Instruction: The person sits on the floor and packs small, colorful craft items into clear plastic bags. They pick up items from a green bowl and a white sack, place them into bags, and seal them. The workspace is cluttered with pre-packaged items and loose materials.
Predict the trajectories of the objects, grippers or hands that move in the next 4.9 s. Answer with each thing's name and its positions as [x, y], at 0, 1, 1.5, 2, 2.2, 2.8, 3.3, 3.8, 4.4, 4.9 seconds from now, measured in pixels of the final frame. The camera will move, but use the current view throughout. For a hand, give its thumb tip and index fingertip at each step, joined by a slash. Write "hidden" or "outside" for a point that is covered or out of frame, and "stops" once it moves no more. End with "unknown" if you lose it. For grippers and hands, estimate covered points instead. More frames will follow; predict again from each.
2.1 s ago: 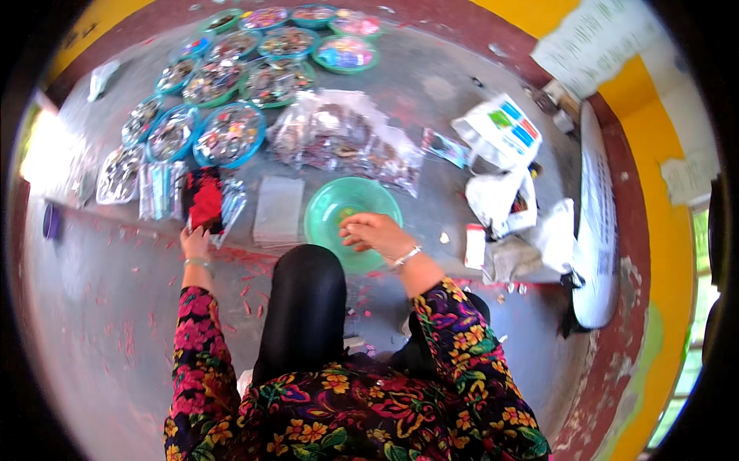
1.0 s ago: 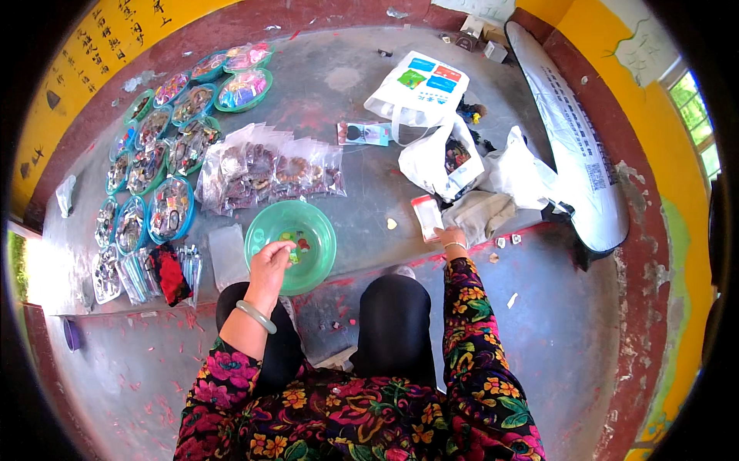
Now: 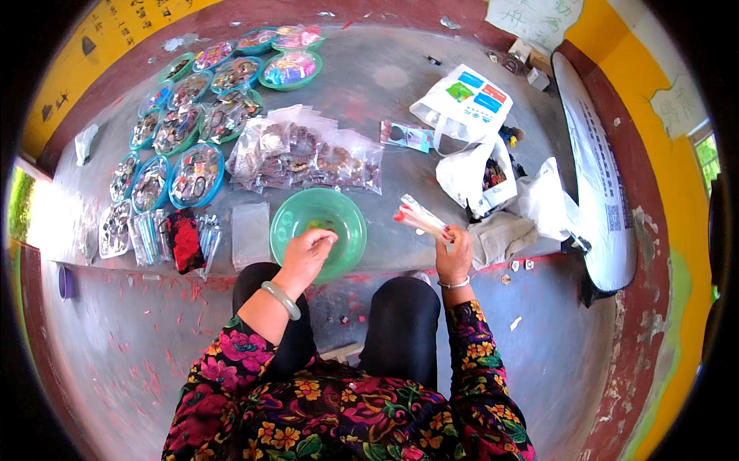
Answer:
stack of small clear bags with red strip: [423, 219] [338, 251] [410, 230] [410, 230] [396, 233] [378, 233] [368, 239] [321, 224] [329, 226] [348, 230]
stack of small clear bags with red strip: hidden [316, 241] [309, 235] [219, 244] [244, 257] [259, 233] [250, 233] stops
left hand: [331, 238]/[335, 238] [343, 267]/[351, 239] [319, 234]/[319, 222] [219, 238]/[219, 231] [240, 253]/[240, 251] [253, 232]/[247, 230] [308, 212]/[320, 209] [316, 209]/[328, 209] [326, 215]/[337, 216] [349, 219]/[357, 224]
right hand: [441, 239]/[450, 231] [354, 240]/[355, 233] [427, 223]/[428, 224] [429, 225]/[427, 222] [417, 227]/[416, 223] [401, 226]/[402, 224] [383, 231]/[383, 231] [388, 237]/[391, 222] [461, 175]/[466, 177] [470, 192]/[469, 194]

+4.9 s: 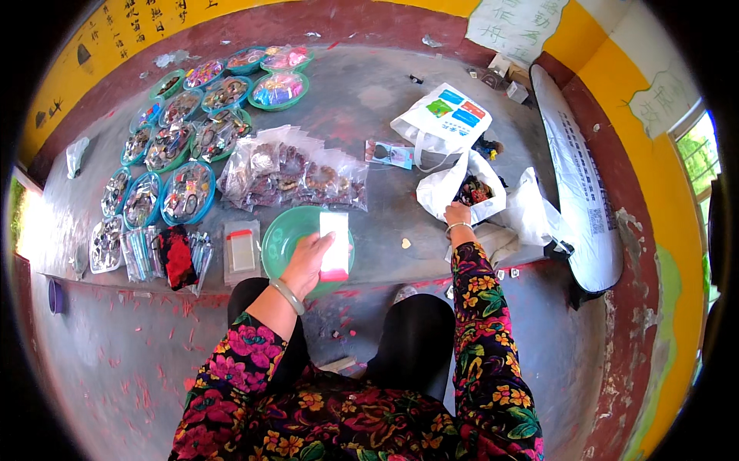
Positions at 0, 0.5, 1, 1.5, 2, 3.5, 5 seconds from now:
white sack with white handles: [462, 190] [439, 183] [405, 172] stops
beige cloth: [497, 243] [497, 243] [497, 243] [475, 245] [470, 244] [361, 110] [361, 110]
white sack with black handles: [532, 213] [532, 213] [532, 213] [532, 213] [532, 213] [516, 210] [392, 258]
right hand: [447, 205]/[446, 207] [396, 161]/[400, 160] [420, 144]/[427, 131] [455, 254]/[473, 241] [467, 251]/[475, 242] [528, 224]/[545, 215] [408, 164]/[407, 167]

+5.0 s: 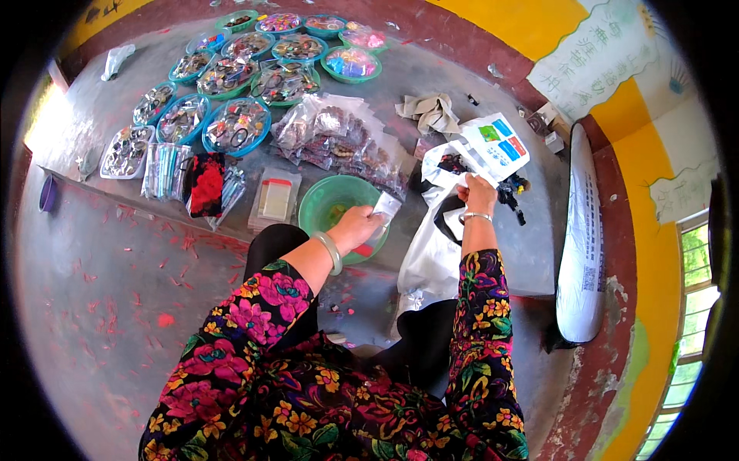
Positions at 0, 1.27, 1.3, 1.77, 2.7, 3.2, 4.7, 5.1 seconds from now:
stack of small clear bags with red strip: [376, 222] [385, 230] [382, 231] [395, 258] hidden hidden [356, 241] hidden
white sack with black handles: [434, 248] [427, 223] [427, 222] [443, 213] [440, 232] [432, 231] [418, 238] [419, 232]
left hand: [381, 217]/[378, 223] [387, 227]/[393, 229] [387, 227]/[392, 230] [397, 270]/[388, 266] [385, 288]/[385, 282] [388, 294]/[391, 288] [358, 230]/[367, 232] [374, 190]/[366, 200]
right hand: [469, 173]/[467, 175] [433, 218]/[432, 212] [434, 220]/[432, 213] [401, 224]/[394, 217] [465, 265]/[473, 263] [460, 262]/[455, 263] [446, 239]/[456, 222] [449, 214]/[449, 216]

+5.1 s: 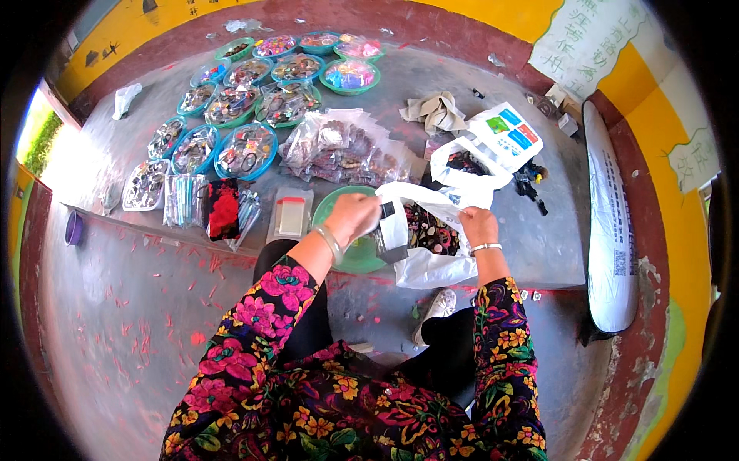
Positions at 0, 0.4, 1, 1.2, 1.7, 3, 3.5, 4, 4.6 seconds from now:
stack of small clear bags with red strip: hidden hidden hidden hidden [358, 207] hidden [389, 255] [358, 266] [375, 253]
white sack with black handles: [427, 234] [436, 235] [438, 240] [437, 236] [441, 232] [417, 222] [439, 234] [439, 251] [441, 233]
left hand: [379, 198]/[374, 208] [401, 196]/[406, 194] [418, 202]/[412, 212] [409, 202]/[402, 210] [402, 205]/[394, 206] [415, 230]/[409, 243] [397, 240]/[397, 244] [370, 262]/[369, 261] [385, 235]/[384, 230]
right hand: [461, 213]/[463, 215] [469, 204]/[467, 211] [486, 200]/[483, 201] [494, 199]/[497, 194] [453, 265]/[440, 255] [432, 238]/[433, 239] [483, 211]/[480, 211] [508, 209]/[506, 208] [496, 208]/[498, 213]

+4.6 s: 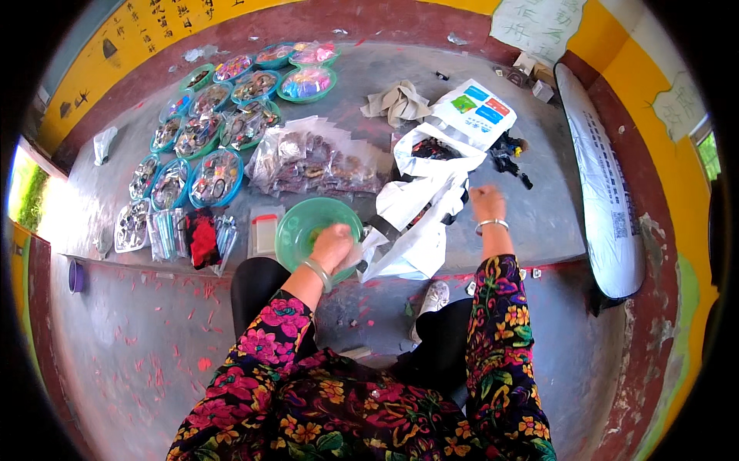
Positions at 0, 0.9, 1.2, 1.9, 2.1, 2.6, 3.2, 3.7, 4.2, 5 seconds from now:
stack of small clear bags with red strip: [348, 258] [330, 245] [323, 239] [282, 364] [270, 370] [278, 376] [248, 371] [260, 359] [254, 370] [231, 387]
left hand: [354, 239]/[354, 234] [358, 205]/[357, 210] [330, 205]/[342, 214] [299, 292]/[321, 291] [302, 301]/[312, 295] [316, 315]/[322, 308] [312, 318]/[317, 308] [316, 316]/[321, 307] [320, 321]/[323, 308] [306, 341]/[313, 328]
right hand: [470, 191]/[474, 194] [485, 246]/[482, 250] [464, 224]/[465, 225] [340, 307]/[335, 310] [333, 306]/[331, 308] [326, 300]/[332, 304] [326, 301]/[326, 298] [331, 292]/[340, 286] [325, 307]/[328, 301] [346, 283]/[343, 282]

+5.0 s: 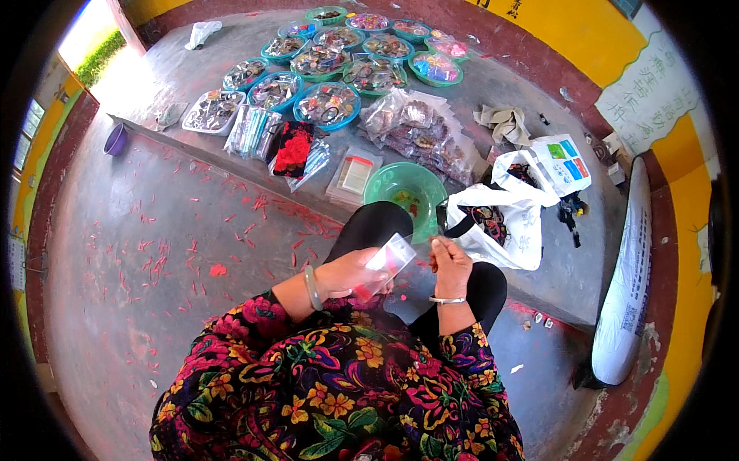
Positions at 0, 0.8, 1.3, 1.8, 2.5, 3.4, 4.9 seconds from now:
stack of small clear bags with red strip: [385, 266] [362, 297] stops
single small clear plastic bag: hidden [411, 237] [394, 240] [430, 244] [431, 240] [427, 244] [431, 246]
left hand: [388, 274]/[397, 266] [354, 281]/[360, 257] [383, 235]/[390, 238] [423, 249]/[425, 250] [417, 245]/[423, 243] [420, 248]/[426, 247] [413, 245]/[427, 239]
right hand: [437, 241]/[433, 240] [434, 244]/[431, 243] [405, 260]/[404, 257] [433, 259]/[428, 255] [432, 253]/[433, 251] [431, 260]/[432, 257] [440, 261]/[442, 260]

